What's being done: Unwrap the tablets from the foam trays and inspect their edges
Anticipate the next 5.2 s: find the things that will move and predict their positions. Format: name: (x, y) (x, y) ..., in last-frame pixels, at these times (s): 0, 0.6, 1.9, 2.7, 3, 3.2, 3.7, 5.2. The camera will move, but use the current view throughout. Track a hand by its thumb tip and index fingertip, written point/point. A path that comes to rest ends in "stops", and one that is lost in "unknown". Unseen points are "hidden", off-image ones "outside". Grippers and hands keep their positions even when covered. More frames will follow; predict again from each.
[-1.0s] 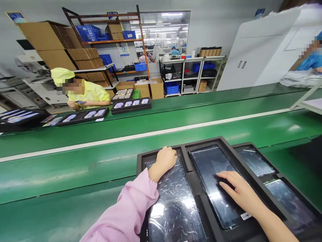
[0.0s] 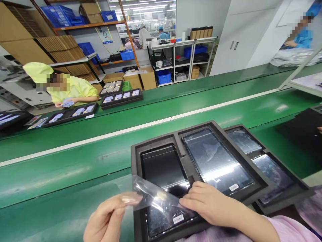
dark tablet: (216, 161) (216, 161) (216, 161) (216, 161) (216, 161) (216, 161) (211, 161) (162, 175)
clear plastic film: (153, 200) (164, 177) (164, 174) (164, 174) (164, 174) (164, 174) (164, 174) hidden
clear plastic film: (216, 161) (216, 161) (219, 157) (192, 140) (217, 158) (216, 159) (212, 161) (160, 178)
right hand: (194, 202)/(180, 203) (179, 170)/(182, 173) (241, 160)/(232, 148) (241, 143)/(234, 139) (219, 143)/(217, 134) (226, 159)/(216, 153) (220, 152)/(221, 142) (167, 162)/(170, 165)

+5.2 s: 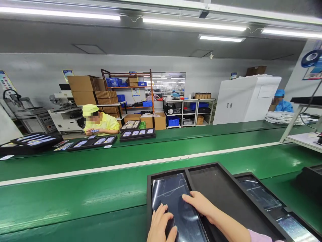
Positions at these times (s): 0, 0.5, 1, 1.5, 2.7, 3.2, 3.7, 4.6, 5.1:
dark tablet: hidden (192, 208) (209, 240) (207, 232) (180, 189) (180, 188) (180, 189) (187, 207) (192, 209)
dark tablet: (176, 210) (189, 198) (204, 230) (203, 223) (176, 191) (176, 190) (176, 191) (182, 209) (186, 210)
left hand: (170, 227)/(173, 220) (173, 223)/(167, 208) outside/(190, 230) outside/(183, 216) (170, 168)/(168, 165) (171, 167)/(169, 164) (171, 172)/(170, 165) (174, 175)/(169, 165) (178, 209)/(176, 186)
right hand: (182, 196)/(184, 202) (211, 216)/(199, 195) outside/(215, 221) (224, 238)/(206, 209) (172, 167)/(169, 166) (172, 167)/(170, 166) (174, 172)/(170, 166) (177, 175)/(174, 163) (192, 200)/(185, 183)

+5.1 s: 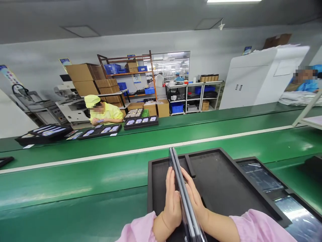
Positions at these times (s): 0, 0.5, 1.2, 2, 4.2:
dark tablet: (187, 194) (193, 198) (198, 193) (191, 181) (189, 176)
dark tablet: (182, 194) (187, 198) (191, 195) (185, 181) (183, 176)
left hand: (174, 192)/(172, 172) (180, 195)/(177, 174) (194, 202)/(192, 180) (177, 144)/(181, 142) (178, 166)/(173, 150)
right hand: (187, 185)/(181, 169) (192, 187)/(185, 173) (195, 185)/(188, 172) (183, 146)/(179, 142) unknown

